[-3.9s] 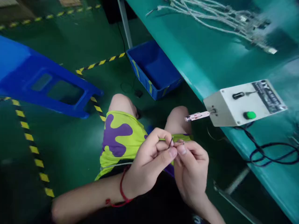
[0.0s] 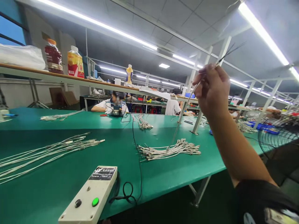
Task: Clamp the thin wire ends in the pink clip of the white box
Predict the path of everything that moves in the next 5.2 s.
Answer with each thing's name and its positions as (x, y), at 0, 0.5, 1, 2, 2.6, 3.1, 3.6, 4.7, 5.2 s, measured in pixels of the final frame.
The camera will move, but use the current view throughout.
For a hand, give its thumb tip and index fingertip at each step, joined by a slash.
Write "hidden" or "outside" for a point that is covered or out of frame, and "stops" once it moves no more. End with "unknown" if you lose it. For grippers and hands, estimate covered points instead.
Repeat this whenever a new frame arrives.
grey braided cable with thin wire ends: (192, 93) (134, 180) outside outside outside outside outside outside outside

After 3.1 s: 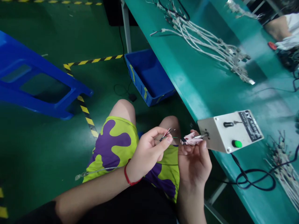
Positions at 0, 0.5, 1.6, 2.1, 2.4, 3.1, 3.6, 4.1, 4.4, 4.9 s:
grey braided cable with thin wire ends: (162, 138) (164, 141) (166, 144) (165, 143) (166, 144) (164, 143) (168, 158) (179, 168) (177, 165) (164, 157)
left hand: (173, 137)/(170, 137) (175, 138)/(171, 140) (178, 143)/(175, 146) (179, 142)/(174, 146) (179, 143)/(175, 146) (175, 143)/(171, 145) (179, 161)/(175, 162) (179, 171)/(183, 171) (177, 171)/(178, 168) (170, 160)/(167, 159)
right hand: (202, 140)/(195, 133) (199, 138)/(195, 133) (199, 139)/(195, 133) (199, 139)/(195, 132) (200, 139)/(195, 132) (174, 150)/(170, 146) (181, 159)/(181, 157) (191, 164)/(191, 157) (181, 171)/(184, 167) (171, 162)/(172, 162)

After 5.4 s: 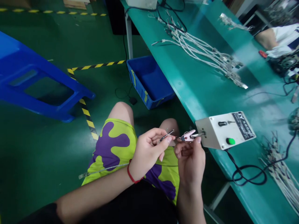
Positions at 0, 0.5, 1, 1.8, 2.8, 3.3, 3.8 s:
grey braided cable with thin wire ends: (163, 138) (165, 132) (164, 133) (166, 135) (168, 135) (168, 136) (163, 142)
left hand: (171, 137)/(167, 138) (172, 130)/(171, 131) (174, 133)/(171, 134) (178, 134)/(174, 135) (179, 135)/(175, 135) (178, 135)/(175, 135) (172, 142)/(169, 140)
right hand: (198, 138)/(181, 140) (195, 135)/(185, 131) (197, 134)/(187, 128) (195, 134)/(188, 126) (197, 135)/(188, 126) (182, 145)/(174, 141) (176, 148)/(173, 145)

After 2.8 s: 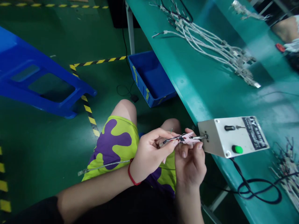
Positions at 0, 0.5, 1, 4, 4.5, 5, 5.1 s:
grey braided cable with thin wire ends: (165, 141) (166, 142) (159, 149) hidden hidden (177, 143) (167, 144)
pink clip: (189, 138) (190, 140) (190, 140) hidden hidden (201, 143) (194, 140)
left hand: (178, 142)/(174, 142) (177, 142)/(174, 142) (170, 150)/(167, 147) unknown
right hand: (199, 142)/(190, 131) (183, 150)/(173, 146) (174, 156)/(172, 151) unknown

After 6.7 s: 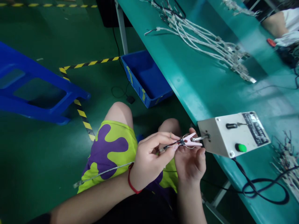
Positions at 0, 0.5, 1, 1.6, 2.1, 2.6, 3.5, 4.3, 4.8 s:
grey braided cable with thin wire ends: (166, 147) (164, 148) (163, 161) (167, 180) (166, 189) (162, 179) (157, 156) (159, 149) (161, 145)
left hand: (175, 147)/(176, 148) (173, 147)/(174, 149) (172, 163)/(172, 164) (176, 183)/(184, 184) (177, 197)/(185, 198) (172, 184)/(180, 177) (166, 158)/(169, 155) (169, 150)/(171, 145) (169, 147)/(172, 142)
right hand: (202, 146)/(192, 131) (178, 151)/(172, 144) (178, 163)/(179, 159) (184, 173)/(184, 173) (180, 176)/(180, 181) (193, 178)/(195, 177) (174, 158)/(177, 156) (199, 145)/(192, 130) (200, 146)/(191, 132)

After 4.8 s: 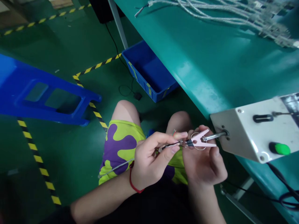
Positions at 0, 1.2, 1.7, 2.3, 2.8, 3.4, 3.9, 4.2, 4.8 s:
grey braided cable with thin wire ends: (164, 147) (168, 148) (169, 148) (169, 149) (168, 150) (165, 160) (164, 180) (160, 160) (161, 151)
left hand: (175, 149)/(177, 143) (180, 147)/(185, 144) (181, 148)/(186, 144) (180, 149)/(185, 145) (178, 148)/(182, 146) (173, 159)/(175, 158) (173, 178)/(178, 182) (174, 159)/(175, 156) (176, 149)/(174, 146)
right hand: (214, 147)/(201, 128) (208, 142)/(204, 132) (210, 143)/(204, 131) (212, 148)/(201, 134) (207, 146)/(198, 137) (179, 158)/(182, 154) (181, 173)/(183, 172) (209, 147)/(200, 131) (209, 139)/(203, 131)

